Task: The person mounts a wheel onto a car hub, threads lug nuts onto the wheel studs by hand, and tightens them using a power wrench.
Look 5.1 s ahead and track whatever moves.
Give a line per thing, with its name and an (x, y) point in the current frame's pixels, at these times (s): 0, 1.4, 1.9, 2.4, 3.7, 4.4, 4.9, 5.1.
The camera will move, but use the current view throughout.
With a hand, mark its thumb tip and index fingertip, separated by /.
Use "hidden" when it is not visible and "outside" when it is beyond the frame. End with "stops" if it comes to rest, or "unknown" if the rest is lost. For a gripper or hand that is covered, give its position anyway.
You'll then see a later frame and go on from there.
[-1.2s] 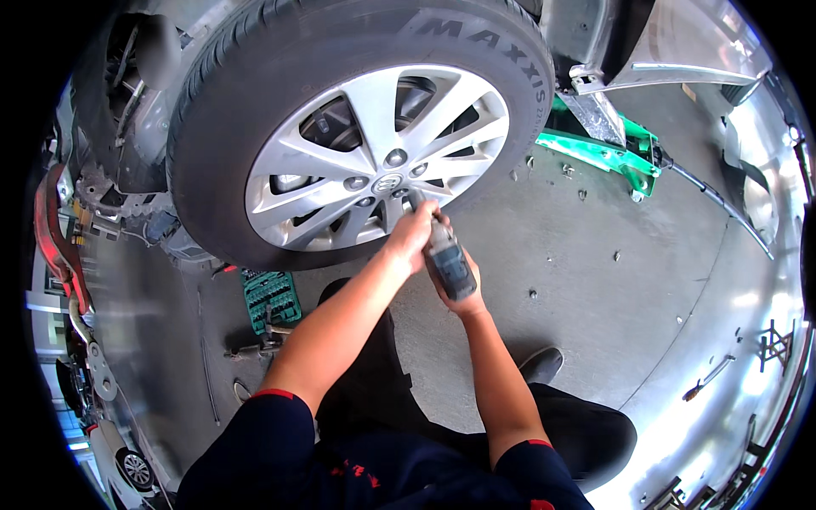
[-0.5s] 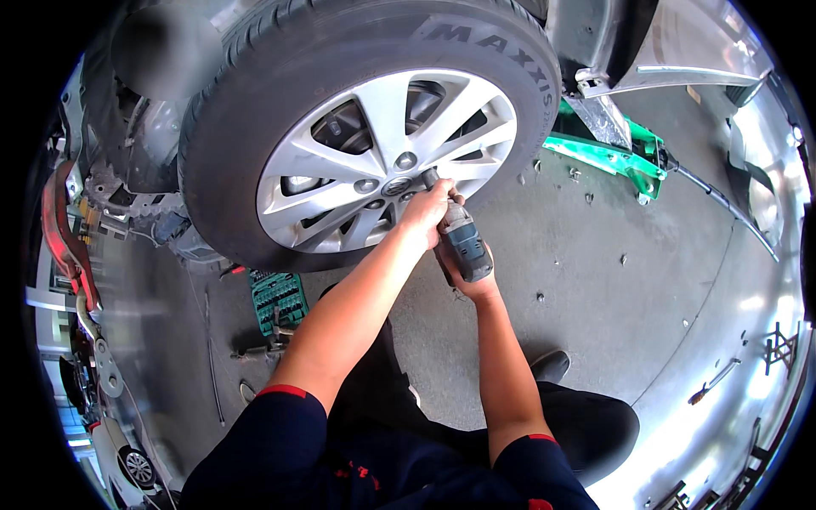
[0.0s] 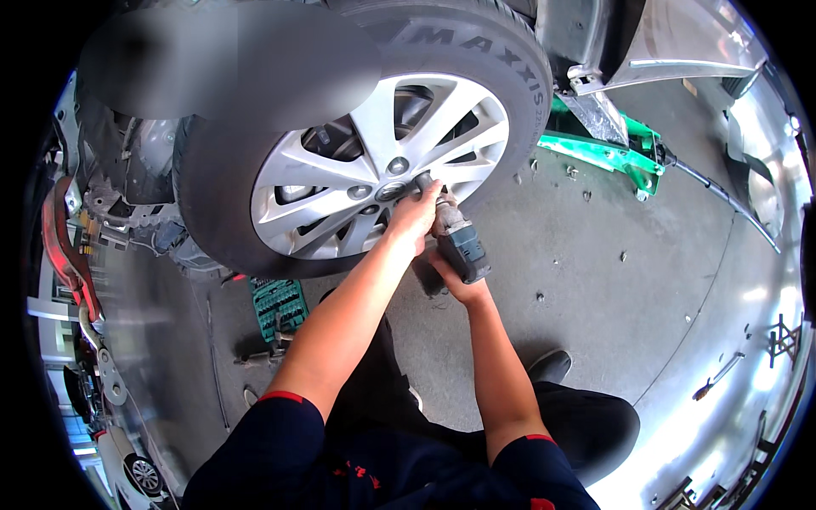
cordless impact wrench: (458, 244) (451, 234) (448, 248) (442, 242) (408, 264) (395, 253) (396, 252) (411, 279)
left hand: (440, 181)/(448, 194) (436, 174)/(443, 186) (428, 179)/(437, 193) (425, 172)/(430, 185) (385, 200)/(394, 213) (374, 189)/(391, 203) (377, 187)/(389, 200) (394, 215)/(403, 229)
right hand: (433, 258)/(436, 244) (442, 240)/(446, 228) (434, 258)/(437, 236) (430, 253)/(435, 231) (403, 272)/(404, 255) (382, 268)/(387, 246) (393, 263)/(400, 245) (401, 280)/(406, 266)

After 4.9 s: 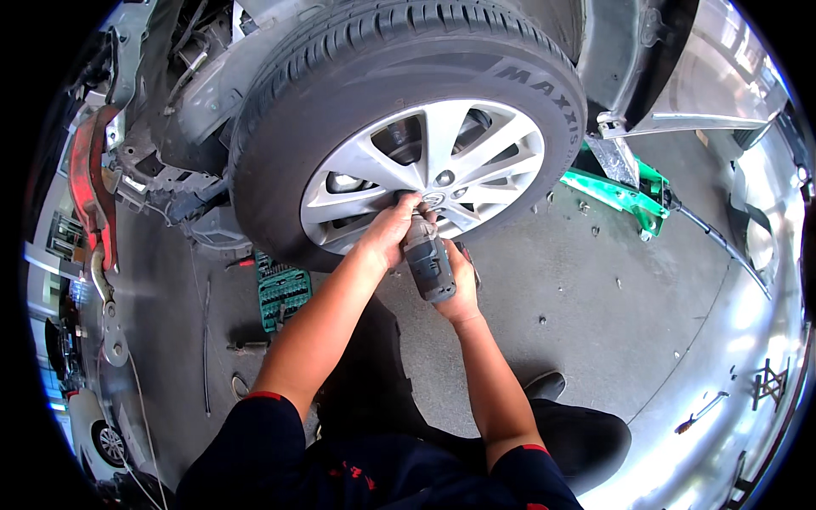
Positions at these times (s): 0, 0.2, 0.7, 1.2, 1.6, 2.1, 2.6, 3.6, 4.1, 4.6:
cordless impact wrench: (427, 259) (436, 286) (423, 271) (425, 269) (449, 276) (455, 265) (471, 299) (660, 450) (621, 480) (621, 481)
left hand: (418, 195)/(426, 209) (429, 224)/(435, 239) (417, 215)/(422, 228) (417, 212)/(422, 225) (451, 228)/(453, 240) (451, 212)/(453, 223) (465, 247)/(465, 258) (474, 229)/(466, 234) (641, 257)/(635, 256) (690, 199)/(682, 200)
right hand: (423, 268)/(432, 253) (427, 286)/(433, 273) (420, 277)/(428, 266) (425, 277)/(432, 256) (445, 288)/(453, 275) (450, 271)/(456, 263) (469, 307)/(475, 281) (657, 439)/(658, 442) (622, 464)/(622, 468) (546, 485)/(541, 486)

